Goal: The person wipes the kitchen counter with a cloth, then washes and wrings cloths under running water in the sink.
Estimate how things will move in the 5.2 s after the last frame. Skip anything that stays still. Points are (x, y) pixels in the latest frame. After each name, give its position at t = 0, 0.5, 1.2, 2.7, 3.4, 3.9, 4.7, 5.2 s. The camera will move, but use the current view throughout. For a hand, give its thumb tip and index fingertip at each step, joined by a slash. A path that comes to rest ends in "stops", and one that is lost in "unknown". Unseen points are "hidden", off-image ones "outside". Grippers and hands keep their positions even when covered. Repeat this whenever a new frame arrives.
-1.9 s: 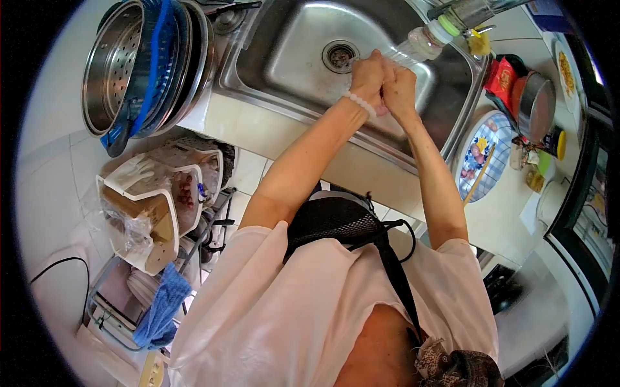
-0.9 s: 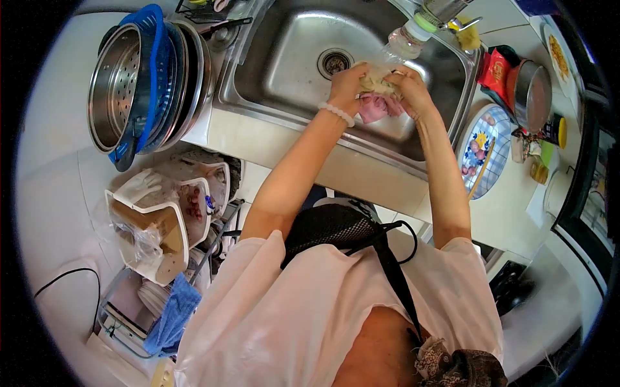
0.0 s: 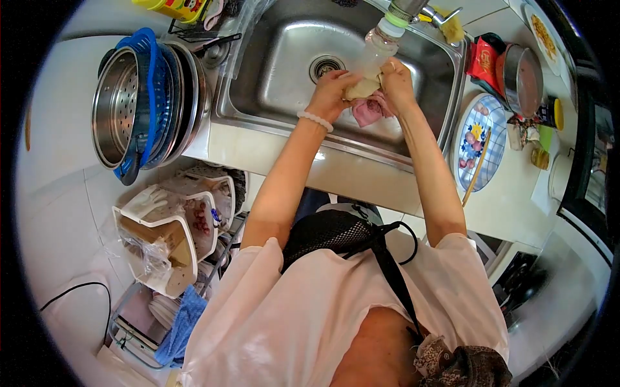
beige cloth: (362, 87) (348, 80) (358, 77) hidden hidden hidden hidden hidden
left hand: (354, 74)/(357, 76) (315, 64)/(334, 58) (317, 71)/(323, 76) (345, 54)/(361, 57) (362, 70)/(375, 69) (359, 62)/(368, 55) (355, 61)/(369, 58) (342, 54)/(353, 52)
right hand: (381, 59)/(371, 63) (373, 83)/(369, 72) (368, 81)/(360, 70) (357, 70)/(353, 59) (363, 60)/(358, 57) (365, 61)/(363, 54) (363, 61)/(358, 58) (351, 75)/(349, 62)

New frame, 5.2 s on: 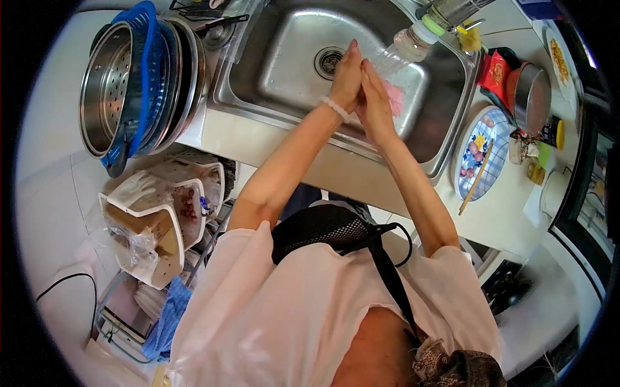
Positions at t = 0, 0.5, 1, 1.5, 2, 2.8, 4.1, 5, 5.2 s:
left hand: (358, 49)/(369, 48) (363, 55)/(377, 57) (378, 59)/(394, 63) (379, 60)/(395, 60) (365, 53)/(375, 63) (361, 53)/(373, 63) (350, 56)/(362, 65) (365, 60)/(377, 69) (367, 62)/(378, 69)
right hand: (367, 73)/(364, 58) (360, 72)/(358, 65) (383, 53)/(373, 51) (384, 54)/(372, 53) (370, 74)/(362, 72) (369, 68)/(362, 64) (390, 82)/(388, 76) (368, 72)/(369, 75) (368, 71)/(368, 79)

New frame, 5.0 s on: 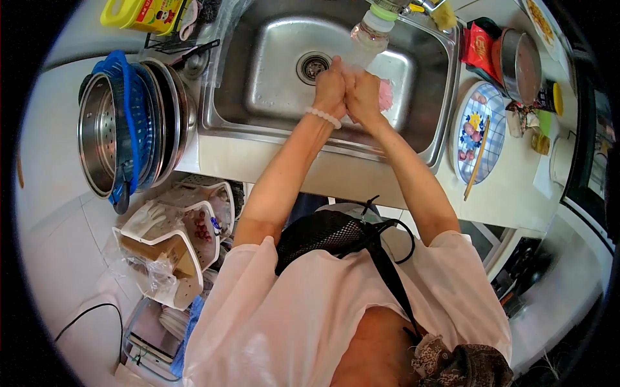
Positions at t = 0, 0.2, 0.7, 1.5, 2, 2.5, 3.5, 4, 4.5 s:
beige cloth: hidden hidden (349, 91) (345, 92) (342, 90) (338, 88) hidden hidden (239, 89)
pink cloth: (384, 96) (384, 96) (384, 96) (384, 96) (384, 96) (362, 95) (339, 86) (336, 87) (335, 83)
left hand: (338, 61)/(352, 67) (340, 62)/(352, 67) (338, 71)/(345, 72) (344, 63)/(353, 61) (337, 70)/(346, 66) (332, 66)/(352, 64) (285, 41)/(291, 63) (262, 52)/(264, 70) (251, 85)/(241, 95)
right hand: (342, 73)/(345, 75) (342, 72)/(345, 79) (358, 69)/(356, 79) (352, 76)/(352, 65) (346, 76)/(342, 70) (355, 108)/(357, 85) (363, 56)/(338, 55) (352, 62)/(330, 61) (323, 74)/(318, 67)

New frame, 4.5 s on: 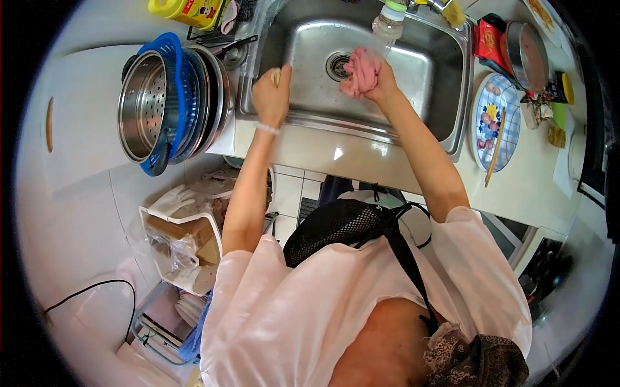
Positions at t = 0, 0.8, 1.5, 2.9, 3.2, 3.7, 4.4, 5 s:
beige cloth: (276, 77) (263, 139) (256, 139) stops
pink cloth: (361, 74) (376, 79) (366, 78) (357, 66) (356, 67) (355, 68) (372, 76) (357, 69)
left hand: (289, 71)/(279, 80) (279, 136)/(258, 112) (339, 62)/(360, 61) (347, 55)/(362, 58) (355, 55)/(364, 58) (348, 51)/(364, 56) (358, 61)/(367, 66) (351, 58)/(366, 61)
right hand: (351, 66)/(346, 61) (391, 57)/(372, 53) (366, 72)/(367, 74) (352, 71)/(355, 58) (351, 74)/(350, 70) (353, 76)/(353, 65) (366, 63)/(364, 59) (350, 77)/(354, 62)

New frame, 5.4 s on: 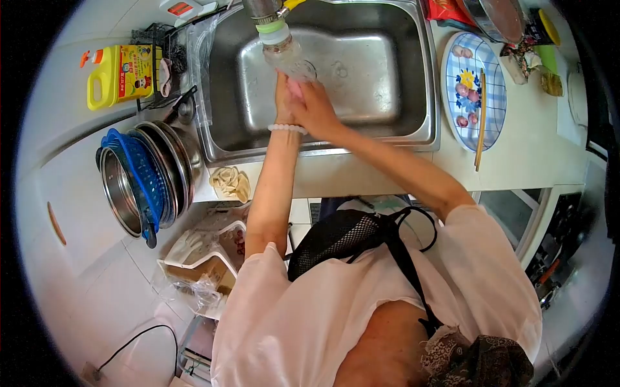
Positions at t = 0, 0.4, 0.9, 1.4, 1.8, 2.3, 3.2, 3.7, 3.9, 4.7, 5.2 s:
pink cloth: (295, 90) (295, 90) (299, 77) (308, 90) (311, 85) (311, 90) (311, 98) (303, 93) (303, 93) (315, 94) (310, 94)
left hand: (286, 74)/(300, 72) (284, 76)/(299, 68) (294, 74)/(305, 74) (304, 79)/(311, 76) (299, 80)/(309, 79) (305, 77)/(314, 80) (277, 92)/(302, 80) (294, 87)/(296, 81) (285, 85)/(292, 84) (293, 93)/(302, 85) (292, 93)/(299, 92)
right hand: (293, 98)/(293, 78) (294, 95)/(292, 80) (293, 83)/(294, 66) (300, 71)/(302, 65) (309, 87)/(310, 81) (306, 84)/(314, 88) (328, 98)/(322, 86) (310, 104)/(310, 76) (314, 99)/(312, 81) (332, 73)/(325, 76) (321, 72)/(313, 69)

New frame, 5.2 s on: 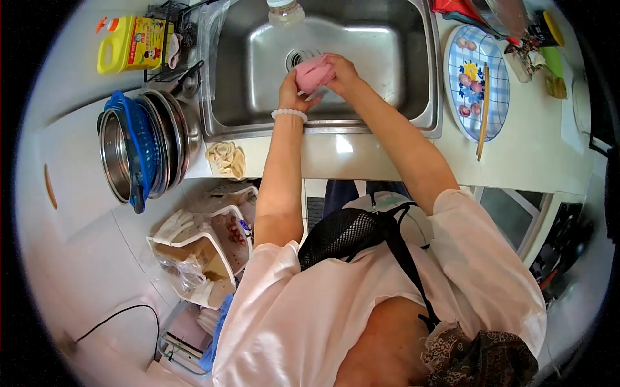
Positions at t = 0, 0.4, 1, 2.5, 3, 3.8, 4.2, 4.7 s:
pink cloth: (314, 74) (314, 65) (313, 61) (316, 71) (305, 62) (314, 69) stops
left hand: (296, 72)/(303, 73) (304, 59)/(313, 57) (314, 57)/(317, 57) (293, 60)/(302, 55) (299, 63)/(309, 59) (306, 58)/(314, 55) (295, 63)/(310, 63) (292, 61)/(298, 55)
right hand: (326, 55)/(318, 52) (311, 69)/(311, 57) (314, 59)/(316, 58) (329, 53)/(323, 54) (308, 71)/(305, 59) (306, 56)/(310, 61) (325, 56)/(320, 54) (326, 62)/(330, 53)

